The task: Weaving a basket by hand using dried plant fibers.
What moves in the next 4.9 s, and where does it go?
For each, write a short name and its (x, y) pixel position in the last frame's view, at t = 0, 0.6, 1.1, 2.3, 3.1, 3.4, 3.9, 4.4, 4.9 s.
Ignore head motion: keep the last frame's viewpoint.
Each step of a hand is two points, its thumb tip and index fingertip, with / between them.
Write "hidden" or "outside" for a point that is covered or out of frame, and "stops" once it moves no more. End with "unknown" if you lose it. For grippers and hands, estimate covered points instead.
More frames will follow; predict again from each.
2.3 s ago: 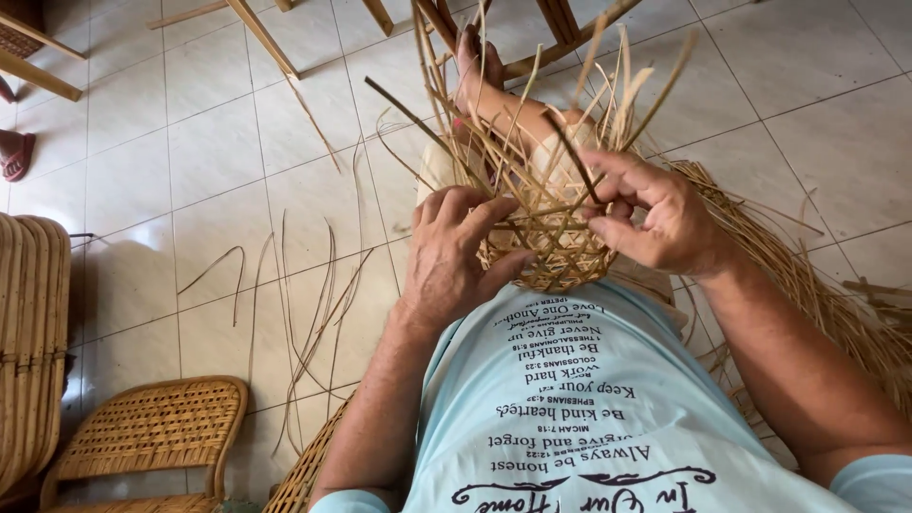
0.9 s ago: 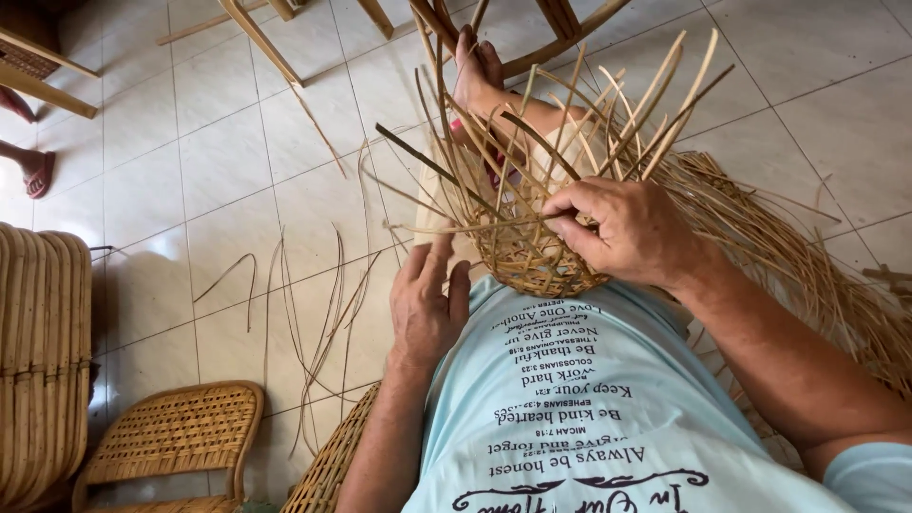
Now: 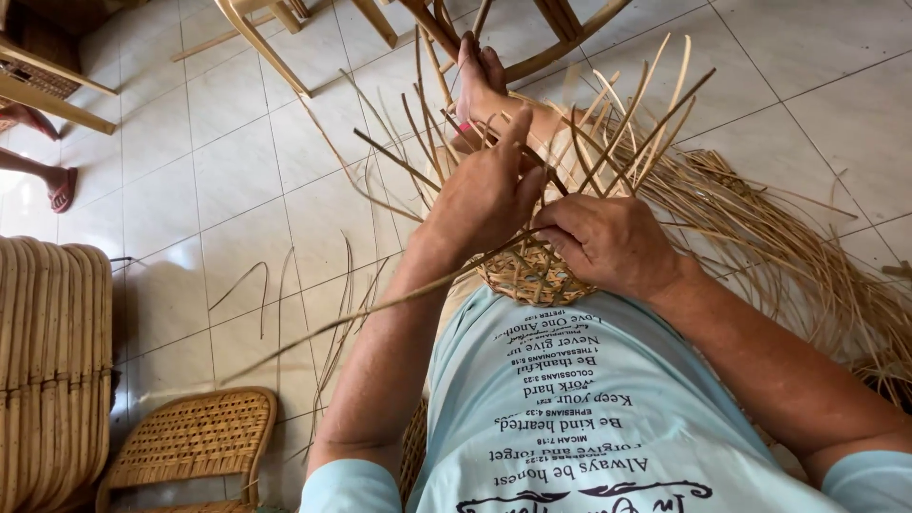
partly woven wicker basket: (536, 251) (535, 250) (532, 257) (550, 260) (550, 255) (552, 254) (551, 243) (558, 246) (548, 250)
left hand: (540, 177)/(531, 118) (477, 244)/(466, 243) (523, 283)/(503, 219) (536, 260)/(532, 236) (545, 225)/(534, 234) (542, 244)/(530, 235) (539, 269)/(515, 212) (537, 260)/(531, 215) (537, 259)/(534, 220)
right hand: (543, 232)/(540, 229) (536, 236)/(535, 233) (539, 224)/(540, 226) (547, 200)/(551, 219) (564, 225)/(552, 224) (561, 224)/(529, 186) (596, 221)/(576, 166) (614, 229)/(599, 179) (560, 238)/(546, 200)

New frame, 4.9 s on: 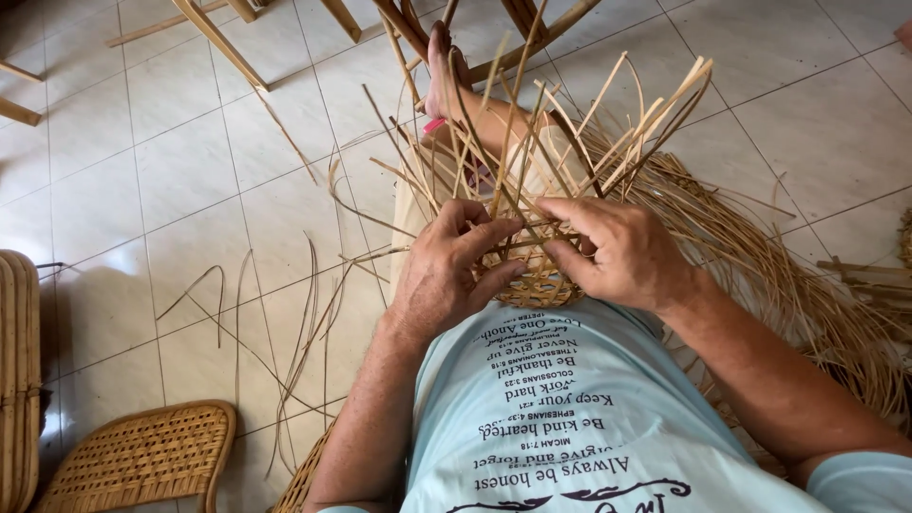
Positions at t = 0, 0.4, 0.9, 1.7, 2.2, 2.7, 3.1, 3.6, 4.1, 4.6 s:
left hand: (523, 263)/(519, 223) (465, 218)/(476, 223) (492, 250)/(503, 217) (497, 241)/(495, 239) (532, 218)/(521, 195) (502, 198)/(507, 194) (460, 280)/(451, 279) (515, 241)/(518, 211) (527, 249)/(525, 220) (521, 251)/(521, 226)
right hand: (545, 242)/(531, 203) (543, 234)/(526, 218) (538, 230)/(533, 226) (534, 232)/(530, 230) (537, 224)/(533, 223) (533, 227)/(529, 223) (539, 229)/(537, 228) (532, 235)/(534, 227) (540, 207)/(539, 230) (557, 209)/(544, 227)

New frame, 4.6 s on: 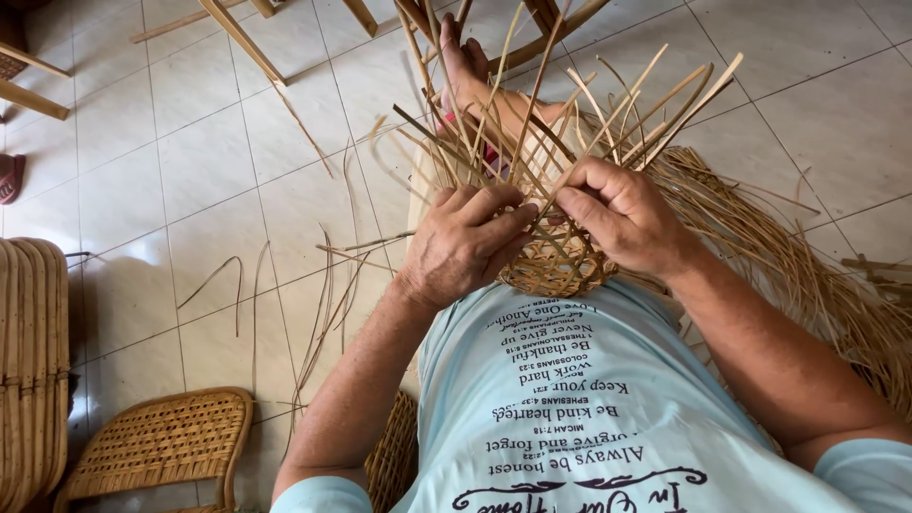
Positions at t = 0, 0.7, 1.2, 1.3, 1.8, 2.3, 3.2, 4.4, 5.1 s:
partly woven wicker basket: (549, 245) (557, 244) (557, 238) (554, 237) (547, 241) (526, 242) (528, 249) (518, 241) (514, 236)
left hand: (535, 237)/(535, 213) (539, 239)/(543, 217) (538, 251)/(532, 207) (532, 248)/(527, 201) (547, 253)/(542, 198) (526, 246)/(522, 198) (512, 249)/(527, 217) (545, 170)/(527, 101) (519, 295)/(497, 235)
right hand: (571, 196)/(558, 214) (557, 212)/(557, 213) (587, 189)/(554, 163) (588, 194)/(561, 144) (560, 210)/(537, 172) (548, 217)/(542, 205) (540, 224)/(534, 221) (534, 216)/(529, 217) (532, 213)/(528, 213)

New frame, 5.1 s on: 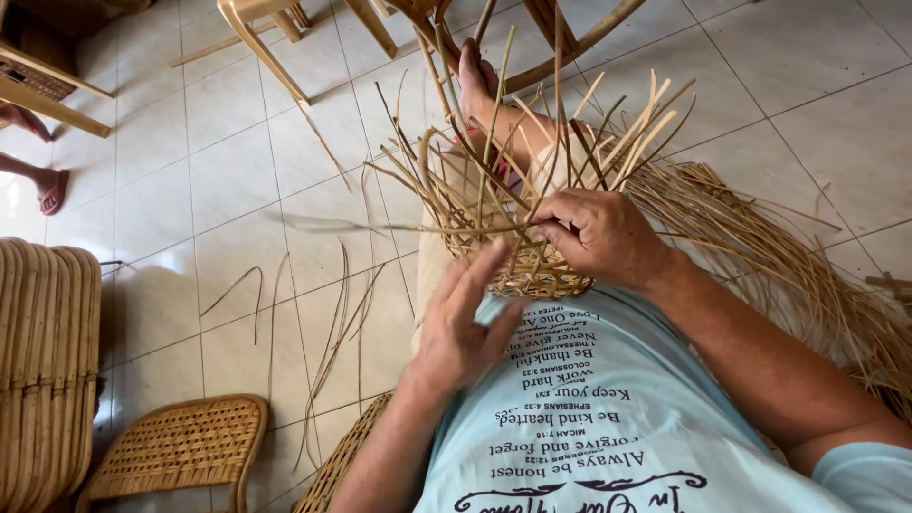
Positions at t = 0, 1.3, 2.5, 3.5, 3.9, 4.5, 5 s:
partly woven wicker basket: (524, 245) (552, 247) (545, 252) (542, 247) stops
left hand: (527, 300)/(506, 242) (537, 246)/(533, 228) (549, 224)/(530, 234) (522, 221)/(523, 213) (497, 233)/(502, 223) (528, 242)/(529, 195) (510, 226)/(515, 187)
right hand: (542, 222)/(538, 223) (554, 206)/(529, 196) (552, 236)/(550, 211) (549, 228)/(532, 196) (559, 228)/(551, 201) (556, 232)/(542, 207) (559, 228)/(546, 208)

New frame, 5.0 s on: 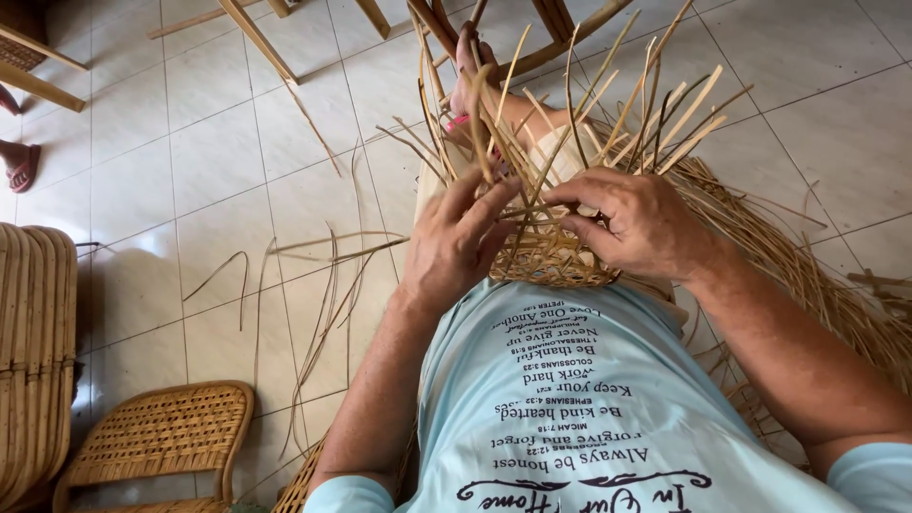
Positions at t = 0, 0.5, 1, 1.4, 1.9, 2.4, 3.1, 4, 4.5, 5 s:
left hand: (513, 216)/(521, 176) (508, 206)/(535, 171) (518, 152)/(517, 142) (495, 268)/(490, 260) (524, 233)/(516, 183) (521, 224)/(527, 214) (527, 235)/(527, 216) (536, 237)/(538, 209) (525, 229)/(527, 196) (524, 242)/(523, 195)
right hand: (562, 219)/(549, 199) (543, 206)/(533, 195) (541, 203)/(534, 202) (545, 202)/(539, 200) (539, 204)/(534, 187) (535, 190)/(536, 198) (560, 193)/(551, 204) (556, 215)/(564, 211) (568, 207)/(535, 198) (600, 209)/(586, 176)

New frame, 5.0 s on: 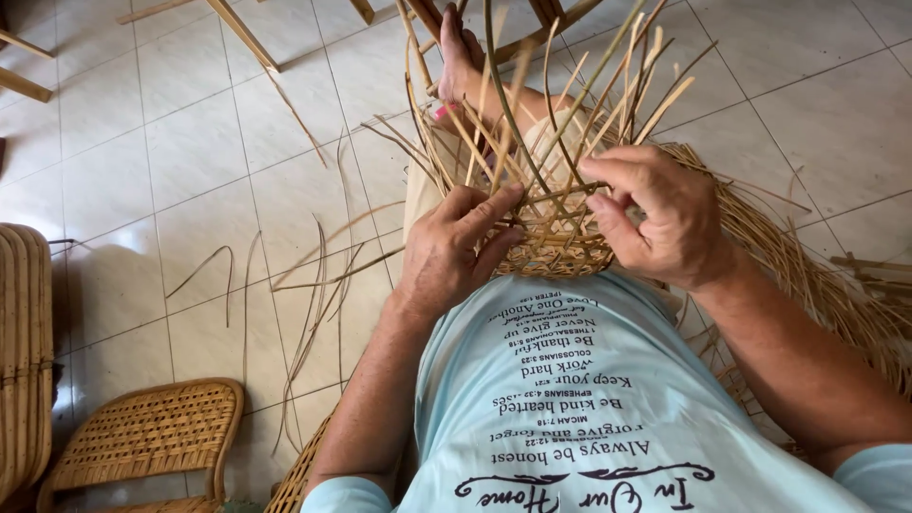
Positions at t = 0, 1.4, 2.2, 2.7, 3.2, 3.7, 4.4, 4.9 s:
left hand: (520, 233)/(518, 184) (522, 224)/(528, 190) (547, 222)/(548, 186) (529, 245)/(522, 185) (525, 246)/(518, 196) (526, 246)/(519, 220) (527, 246)/(516, 225) (525, 247)/(513, 227)
right hand: (597, 198)/(582, 164) (567, 230)/(578, 188) (586, 227)/(587, 189) (588, 232)/(584, 195) (582, 234)/(586, 209) stops

